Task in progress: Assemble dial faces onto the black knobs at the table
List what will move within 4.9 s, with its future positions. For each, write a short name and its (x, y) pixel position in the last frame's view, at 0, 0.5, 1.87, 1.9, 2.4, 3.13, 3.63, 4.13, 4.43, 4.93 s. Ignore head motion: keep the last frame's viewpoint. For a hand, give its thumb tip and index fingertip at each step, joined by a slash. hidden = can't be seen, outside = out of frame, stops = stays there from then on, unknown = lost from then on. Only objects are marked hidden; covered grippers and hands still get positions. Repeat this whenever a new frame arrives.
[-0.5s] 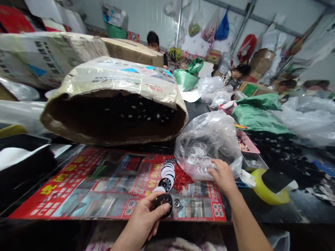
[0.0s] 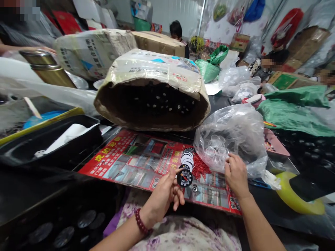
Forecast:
black knob with dial and red pointer: (184, 178) (186, 174) (178, 187) (178, 187) (178, 196) (181, 175) (180, 192) (177, 190) (177, 192) hidden
small clear plastic cover: (228, 158) (207, 160) (180, 186) (180, 186) (178, 194) hidden hidden hidden hidden hidden
left hand: (177, 168)/(186, 170) (179, 167)/(186, 167) (188, 194)/(187, 179) (187, 194)/(187, 180) (180, 202)/(184, 191) (157, 172)/(159, 170) (136, 203)/(142, 203) (109, 210)/(117, 209) (104, 213)/(113, 213) (113, 231)/(121, 233)
right hand: (227, 162)/(225, 162) (208, 159)/(203, 161) (187, 185)/(182, 185) (186, 186)/(182, 184) (181, 196)/(178, 191) (177, 181)/(176, 173) (172, 192)/(173, 178) (169, 196)/(172, 182) (167, 197)/(172, 180) (162, 202)/(166, 178)

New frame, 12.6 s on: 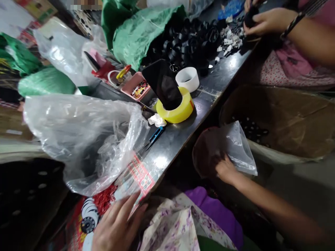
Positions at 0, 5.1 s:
left hand: (147, 200)/(147, 185) (155, 162)/(161, 156)
right hand: (216, 169)/(212, 168) (168, 161)/(165, 152)

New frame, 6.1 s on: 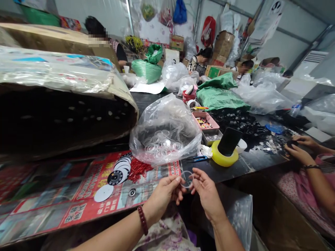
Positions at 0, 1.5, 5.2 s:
clear round plastic lens: (187, 180) (166, 175) hidden
left hand: (183, 177)/(185, 183) (164, 174)/(163, 183) (45, 117)/(48, 115)
right hand: (192, 177)/(192, 170) (175, 170)/(172, 168) unknown

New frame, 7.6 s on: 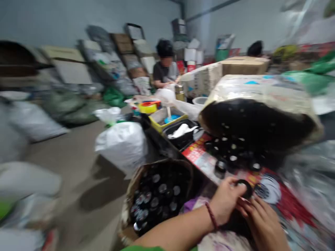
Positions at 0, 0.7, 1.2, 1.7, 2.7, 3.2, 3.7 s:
black knob with white center: (243, 188) (224, 188) (230, 183) (245, 186) (250, 194) (266, 216) (270, 219)
black numbered dial face: hidden hidden (268, 211) (260, 202) (269, 213) (269, 218) (275, 221)
left hand: (245, 183)/(239, 181) (223, 185)/(225, 182) (233, 183)/(231, 179) (243, 185)/(248, 183) (255, 196)/(250, 192) (273, 222)/(266, 206) (276, 223)/(268, 210)

